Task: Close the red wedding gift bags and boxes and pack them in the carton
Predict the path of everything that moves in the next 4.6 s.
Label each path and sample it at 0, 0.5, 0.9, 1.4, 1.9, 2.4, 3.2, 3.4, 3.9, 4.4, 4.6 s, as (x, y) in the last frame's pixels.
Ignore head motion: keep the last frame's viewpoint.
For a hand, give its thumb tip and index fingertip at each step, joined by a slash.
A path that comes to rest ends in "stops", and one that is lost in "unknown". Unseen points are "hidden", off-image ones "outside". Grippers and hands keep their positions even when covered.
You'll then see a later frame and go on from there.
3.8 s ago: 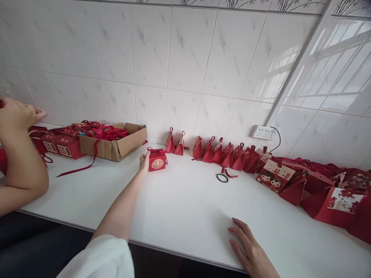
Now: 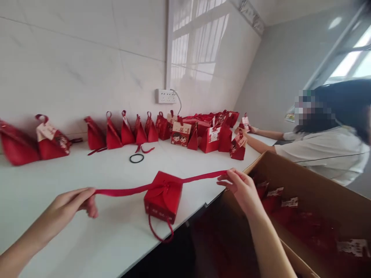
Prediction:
red gift box with ribbon and cord handles: (163, 198) (163, 201) (167, 198) (165, 202) (167, 202) (159, 180) (161, 179) (160, 179) (158, 178) (155, 190) (155, 190)
right hand: (226, 171)/(224, 179) (169, 216)/(171, 178) (177, 213)/(166, 172) (180, 180)/(176, 170) (175, 176)/(172, 177) (172, 193)/(176, 203) (151, 192)/(161, 206) (154, 197)/(162, 208) (141, 199)/(139, 209) (182, 128)/(184, 136) (171, 121)/(171, 126)

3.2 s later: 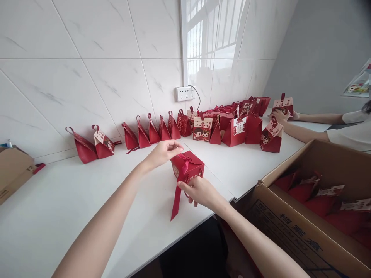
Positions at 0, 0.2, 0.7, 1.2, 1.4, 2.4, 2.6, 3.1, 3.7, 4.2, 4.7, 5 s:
red gift box with ribbon and cord handles: (188, 170) (188, 170) (185, 170) (185, 178) (186, 178) (199, 215) (198, 206) (197, 203) (199, 198) (198, 198) (199, 199) (202, 202)
left hand: (185, 150)/(183, 152) (178, 147)/(176, 149) (168, 167)/(162, 169) (152, 126)/(147, 136) (166, 113)/(166, 122) (158, 163)/(157, 165) (174, 180)/(172, 181) (185, 195)/(172, 205) (187, 194)/(177, 208) (182, 191)/(174, 205) (184, 191)/(174, 203) (192, 193)/(184, 205)
right hand: (181, 181)/(190, 195) (184, 186)/(192, 196) (173, 188)/(172, 195) (205, 121)/(208, 129) (194, 114)/(194, 120) (254, 173)/(243, 185) (228, 176)/(228, 190) (209, 190)/(215, 181) (213, 193)/(227, 206) (218, 191)/(230, 203) (219, 193)/(226, 204) (213, 193)/(213, 200)

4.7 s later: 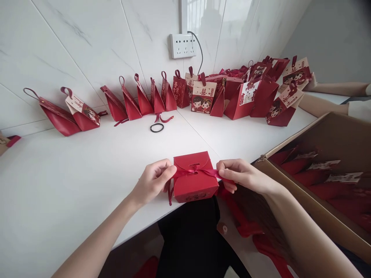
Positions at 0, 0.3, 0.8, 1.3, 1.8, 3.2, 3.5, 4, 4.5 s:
red gift box with ribbon and cord handles: (194, 177) (198, 182) (194, 184) (197, 184) (200, 188) (202, 185) (202, 184) stops
left hand: (177, 167)/(165, 180) (186, 170)/(176, 183) (180, 163)/(183, 170) (181, 165)/(179, 175) (194, 180)/(191, 187) (198, 161)/(202, 175) (198, 161)/(203, 176) (198, 165)/(205, 179) (186, 172)/(190, 176)
right hand: (218, 171)/(225, 181) (213, 172)/(211, 178) (204, 165)/(196, 164) (204, 165)/(195, 165) (198, 164)/(200, 157) (205, 161)/(199, 165) (209, 162)/(207, 160) (212, 167)/(208, 173) (234, 168)/(222, 174)

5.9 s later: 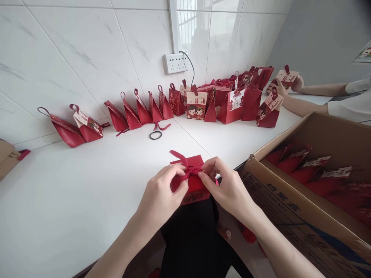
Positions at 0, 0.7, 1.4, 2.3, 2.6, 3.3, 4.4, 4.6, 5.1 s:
red gift box with ribbon and cord handles: (193, 181) (189, 182) (188, 181) (193, 184) (189, 186) (177, 185) (186, 184) stops
left hand: (183, 179)/(185, 180) (176, 177)/(180, 186) (171, 175)/(174, 190) (180, 149)/(178, 148) (186, 185)/(183, 169) (159, 177)/(152, 194) (173, 167)/(172, 169) (174, 166)/(171, 173) (172, 168)/(166, 181)
right hand: (202, 173)/(203, 174) (197, 174)/(199, 175) (203, 171)/(211, 172) (227, 183)/(222, 174) (201, 202)/(202, 163) (185, 202)/(190, 159) (218, 160)/(217, 169) (194, 166)/(202, 179) (198, 164)/(204, 177)

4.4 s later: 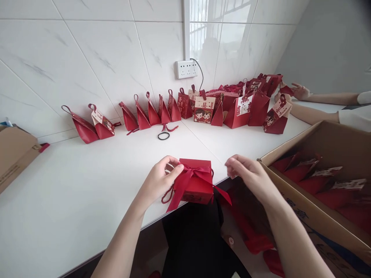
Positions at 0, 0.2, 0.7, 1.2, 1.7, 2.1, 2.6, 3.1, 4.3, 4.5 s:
red gift box with ribbon and cord handles: (195, 181) (196, 181) (196, 181) (196, 182) (198, 181) (223, 190) (267, 214) outside (340, 209) (351, 237)
left hand: (183, 164)/(181, 167) (184, 164)/(181, 170) (182, 165)/(175, 177) (180, 166)/(171, 161) unknown
right hand: (227, 161)/(225, 170) (203, 165)/(210, 178) (206, 163)/(212, 176) (220, 186)/(211, 161) (209, 195)/(214, 156) (229, 201)/(254, 163) (269, 232)/(326, 186) unknown

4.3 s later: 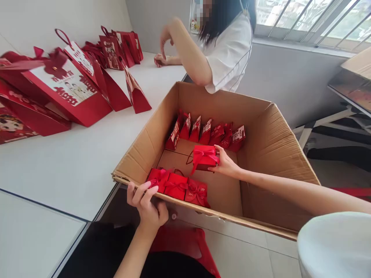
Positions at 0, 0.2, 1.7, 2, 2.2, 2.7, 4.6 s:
red gift box with ribbon and cord handles: (205, 158) (215, 170) (221, 199) hidden hidden hidden hidden
left hand: (157, 197)/(158, 188) (159, 198)/(158, 188) (160, 196)/(160, 183) (165, 207)/(165, 182) (165, 209)/(164, 183) unknown
right hand: (209, 169)/(213, 146) (219, 181)/(221, 159) (211, 203)/(211, 189) unknown

